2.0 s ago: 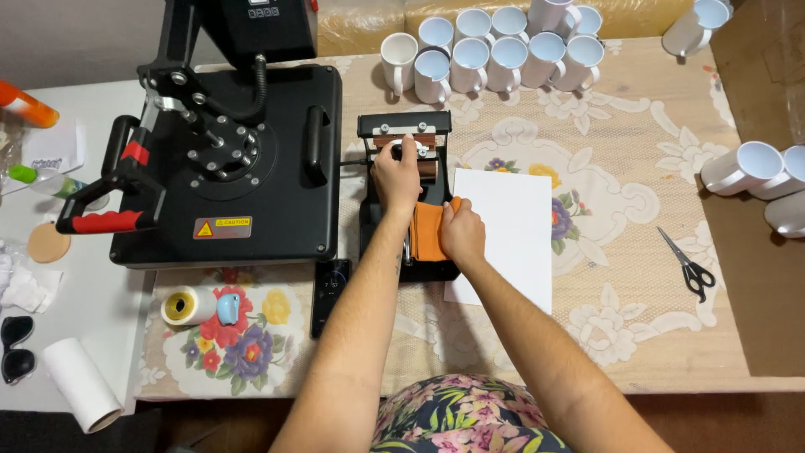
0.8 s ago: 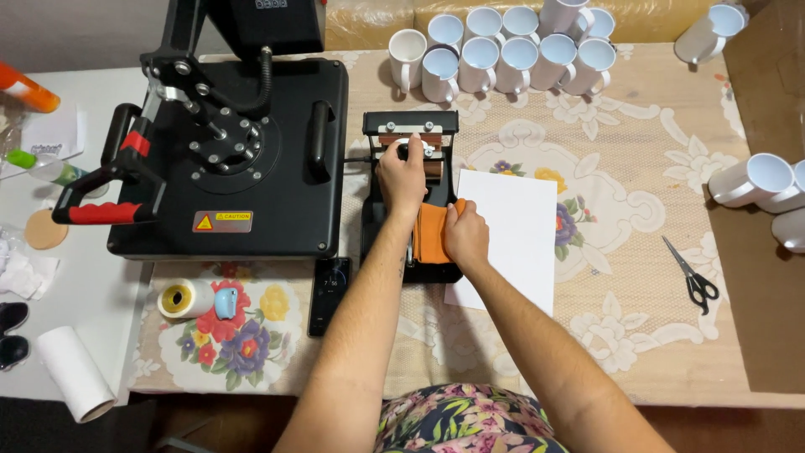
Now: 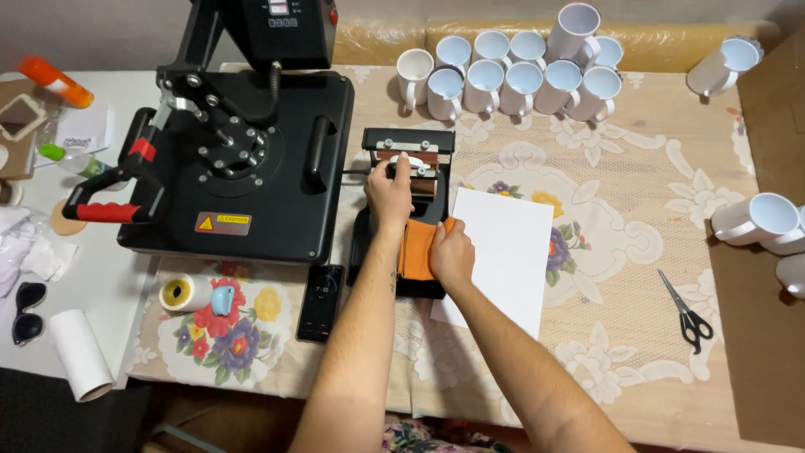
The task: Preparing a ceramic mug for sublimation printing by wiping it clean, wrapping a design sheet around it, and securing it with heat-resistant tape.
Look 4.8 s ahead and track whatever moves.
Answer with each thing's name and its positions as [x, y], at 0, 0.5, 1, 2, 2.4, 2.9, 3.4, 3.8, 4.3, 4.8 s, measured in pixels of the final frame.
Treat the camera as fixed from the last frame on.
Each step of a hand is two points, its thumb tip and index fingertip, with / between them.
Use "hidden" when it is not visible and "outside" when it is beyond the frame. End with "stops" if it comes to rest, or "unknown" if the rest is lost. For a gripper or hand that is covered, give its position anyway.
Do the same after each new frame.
folded orange cloth: [421, 250] [420, 251] [420, 249] [418, 277] [428, 241] stops
left hand: [401, 157]/[409, 176] [405, 159]/[396, 167] [403, 159]/[405, 172] [401, 156]/[407, 176] [401, 150]/[405, 177] [399, 152]/[402, 181] [392, 156]/[405, 180] [398, 163]/[407, 177] [396, 159]/[406, 177] [385, 154]/[400, 180]
right hand: [441, 224]/[449, 231] [440, 225]/[449, 230] [440, 223]/[449, 227] [435, 243]/[449, 246] [443, 216]/[453, 225] stops

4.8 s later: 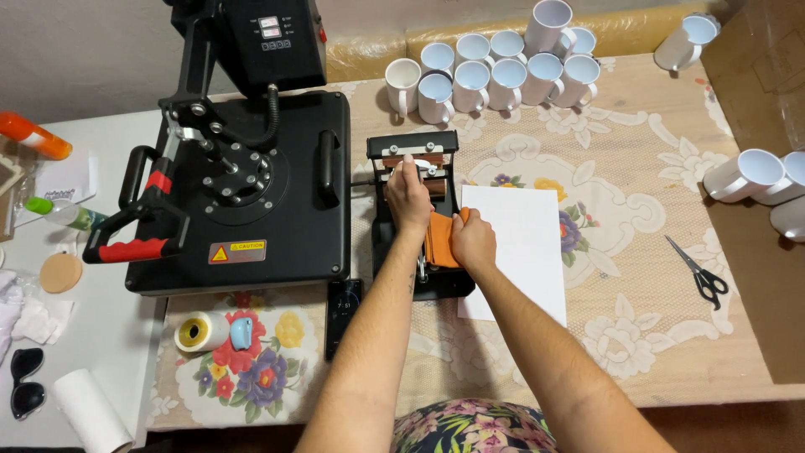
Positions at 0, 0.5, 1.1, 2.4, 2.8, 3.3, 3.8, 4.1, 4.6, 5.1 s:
left hand: [400, 158]/[416, 182] [407, 169]/[422, 184] [413, 171]/[423, 185] [498, 239]/[482, 207] [490, 230]/[470, 236] [423, 183]/[395, 165] [420, 163]/[421, 174] [422, 162]/[423, 178] [402, 172]/[422, 189] [399, 174]/[422, 186]

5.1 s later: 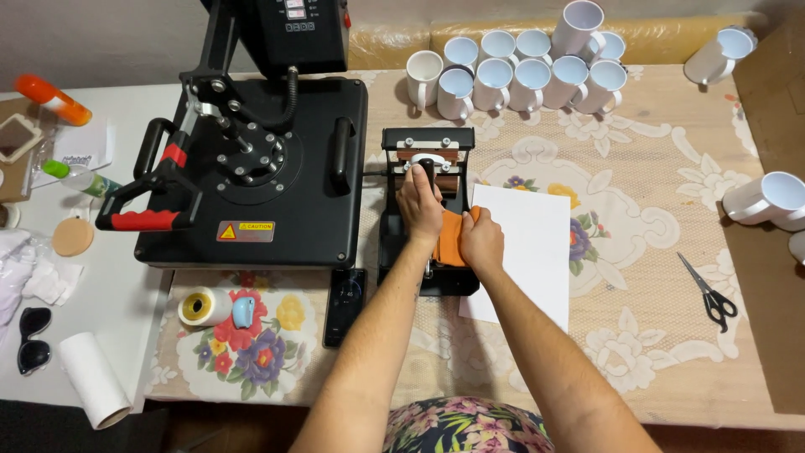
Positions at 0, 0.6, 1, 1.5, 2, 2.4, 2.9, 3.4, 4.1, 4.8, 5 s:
black smartphone: [343, 307] [343, 307] [343, 307] [343, 307] [343, 307] [343, 307] [343, 307] [343, 310] [308, 283] [306, 292] [306, 292]
left hand: [414, 168]/[436, 182] [419, 164]/[433, 179] [423, 162]/[435, 173] [422, 158]/[433, 172] [423, 161]/[431, 168] [428, 170]/[426, 170] [370, 361]/[320, 340] [360, 336]/[322, 319] [331, 307]/[293, 292] [448, 163]/[430, 152] [437, 146]/[437, 157]

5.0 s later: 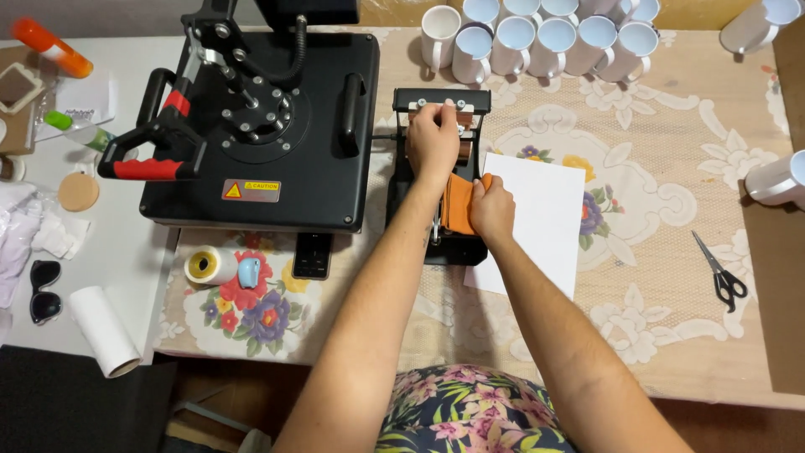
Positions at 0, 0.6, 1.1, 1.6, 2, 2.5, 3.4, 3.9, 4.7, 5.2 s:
folded orange cloth: [459, 205] [459, 215] [458, 243] [461, 206] [461, 224] [458, 237] [460, 207] stops
left hand: [450, 109]/[449, 121] [445, 115]/[451, 137] [449, 122]/[448, 142] [447, 122]/[449, 141] [448, 120]/[451, 141] [447, 122]/[448, 144] [449, 121]/[446, 142] [448, 121]/[445, 138] [448, 121]/[447, 138] [426, 278]/[423, 261]
right hand: [478, 182]/[485, 188] [477, 186]/[486, 192] [478, 210]/[485, 220] [475, 179]/[485, 188] [479, 197]/[489, 198] [475, 203]/[488, 215] [477, 183]/[485, 194] stops

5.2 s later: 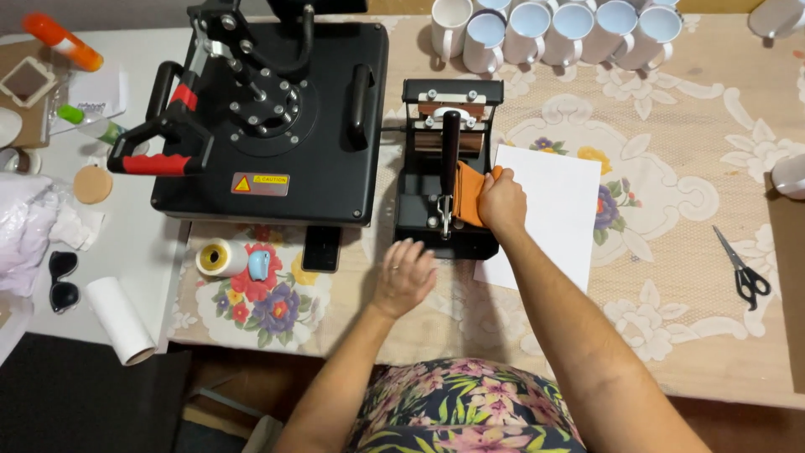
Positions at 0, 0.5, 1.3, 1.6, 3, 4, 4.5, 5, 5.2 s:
folded orange cloth: [470, 194] [471, 193] [472, 193] [476, 203] [472, 219] [472, 205] stops
left hand: [436, 267]/[433, 250] [349, 256]/[328, 238] [452, 254]/[440, 232] [485, 150]/[451, 110] [465, 104]/[467, 135] stops
right hand: [490, 173]/[498, 183] [491, 171]/[500, 181] [492, 171]/[500, 181] [491, 172]/[501, 181] [491, 187]/[501, 204] [493, 181]/[500, 191] stops

